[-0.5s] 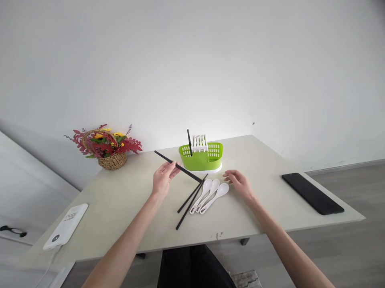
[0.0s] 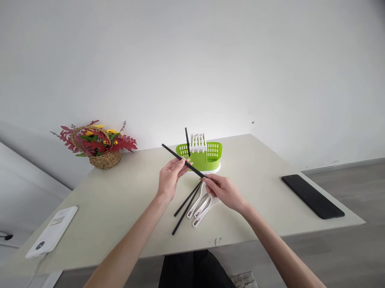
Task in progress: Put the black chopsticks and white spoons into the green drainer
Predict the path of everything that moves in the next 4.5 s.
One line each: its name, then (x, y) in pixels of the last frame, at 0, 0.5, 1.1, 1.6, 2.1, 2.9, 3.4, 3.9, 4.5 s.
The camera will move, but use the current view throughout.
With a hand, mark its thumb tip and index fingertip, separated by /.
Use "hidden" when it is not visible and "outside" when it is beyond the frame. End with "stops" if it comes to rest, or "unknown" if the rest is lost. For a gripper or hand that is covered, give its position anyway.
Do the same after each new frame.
pair of black chopsticks: (185, 162) (154, 131) (184, 139) (187, 140) stops
pair of black chopsticks: (188, 204) (188, 204) (188, 204) (188, 204) (188, 204) (188, 204) (187, 200) (174, 195) (180, 167)
left hand: (186, 161)/(185, 159) (157, 129)/(155, 131) (188, 142)/(184, 142) (190, 142)/(187, 143) (167, 146)/(168, 149) (196, 185)/(188, 189) (195, 192)/(189, 193) (176, 195)/(178, 196) (180, 172)/(180, 171)
right hand: (205, 178)/(204, 187) (231, 175)/(229, 175) (235, 189)/(234, 191) (234, 189)/(234, 191) (234, 189)/(235, 191) (235, 189)/(236, 191) (236, 190)/(235, 191) stops

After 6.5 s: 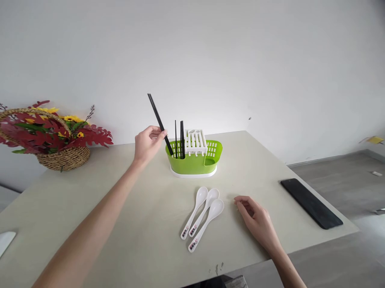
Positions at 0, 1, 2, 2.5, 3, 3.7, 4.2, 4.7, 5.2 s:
pair of black chopsticks: (161, 125) (180, 139) (179, 141) (179, 141) (179, 141) hidden hidden hidden hidden
white spoon: (207, 223) (207, 223) (206, 225) (210, 224) (186, 169) (160, 153) (162, 151) (156, 155) (161, 154)
left hand: (169, 131)/(164, 133) (179, 141)/(174, 145) (177, 176)/(175, 187) (180, 180)/(178, 190) (177, 181)/(176, 191) stops
right hand: (238, 202)/(235, 203) (238, 203)/(235, 203) (219, 205)/(219, 208) (221, 204)/(221, 206) (206, 155)/(211, 157) (160, 145)/(165, 145) (162, 149)/(160, 147) (162, 154)/(163, 153) (188, 168)/(186, 169)

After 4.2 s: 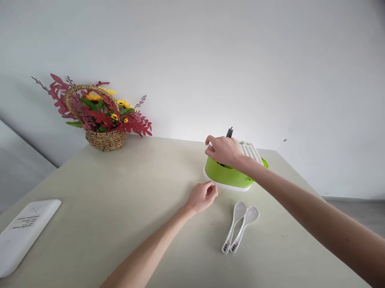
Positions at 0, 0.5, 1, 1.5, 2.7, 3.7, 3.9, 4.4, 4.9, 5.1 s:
white spoon: (212, 150) (219, 154) (225, 154) (221, 153) (214, 151) stops
white spoon: (244, 227) (244, 227) (244, 227) (244, 227) (244, 227) (243, 225) (248, 237) (261, 151) (228, 152) (223, 154)
right hand: (212, 148)/(208, 145) (226, 154)/(220, 153) (258, 175)/(250, 175) (226, 148)/(224, 149) (213, 146)/(215, 141) (253, 211)/(255, 214) (258, 216)/(264, 224) (294, 143)/(283, 143) (243, 142)/(240, 147) (238, 148)/(234, 153)

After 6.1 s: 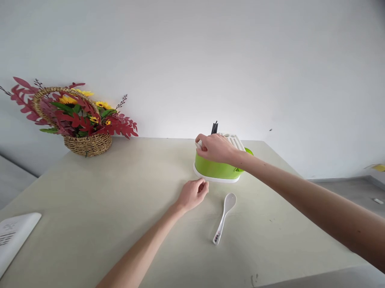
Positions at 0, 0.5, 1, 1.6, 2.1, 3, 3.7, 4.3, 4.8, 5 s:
white spoon: (224, 216) (224, 216) (224, 216) (219, 219) (230, 134) (206, 150) (200, 147) stops
right hand: (201, 149)/(197, 144) (207, 147)/(200, 140) (235, 192)/(226, 190) (228, 195)/(226, 200) (253, 122)/(243, 123) (213, 145)/(212, 151) (203, 149)/(199, 144) (204, 154)/(197, 145) (209, 152)/(199, 141) (216, 148)/(213, 135)

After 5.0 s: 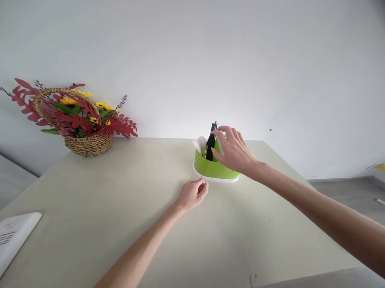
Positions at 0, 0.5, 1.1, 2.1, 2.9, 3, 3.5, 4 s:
green utensil drainer: (220, 162) (231, 157) (245, 149) (247, 152) stops
left hand: (208, 185)/(203, 194) (208, 185)/(202, 194) (207, 185)/(202, 195) (185, 223)/(178, 200) (190, 233)/(182, 210) (191, 233)/(182, 210) (194, 238)/(184, 215) (197, 248)/(187, 221)
right hand: (214, 149)/(211, 135) (234, 145)/(237, 133) (251, 137)/(254, 128) (241, 209)/(240, 190) (245, 226)/(241, 201) (245, 227)/(240, 202) (242, 227)/(238, 203) (241, 226)/(238, 204)

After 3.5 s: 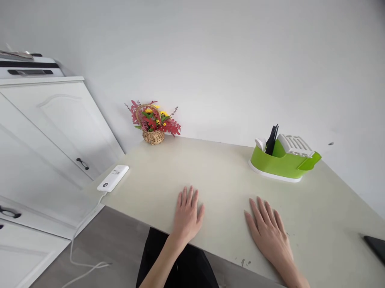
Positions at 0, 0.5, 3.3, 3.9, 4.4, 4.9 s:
green utensil drainer: (283, 161) (283, 161) (254, 162) (232, 163) (229, 166) hidden
left hand: (203, 207)/(200, 189) (203, 213)/(200, 194) (194, 211)/(201, 194) (196, 208)/(201, 193) stops
right hand: (248, 219)/(253, 201) (248, 218)/(252, 202) (269, 161)/(266, 159) (248, 163)/(248, 158) (248, 165)/(245, 161) unknown

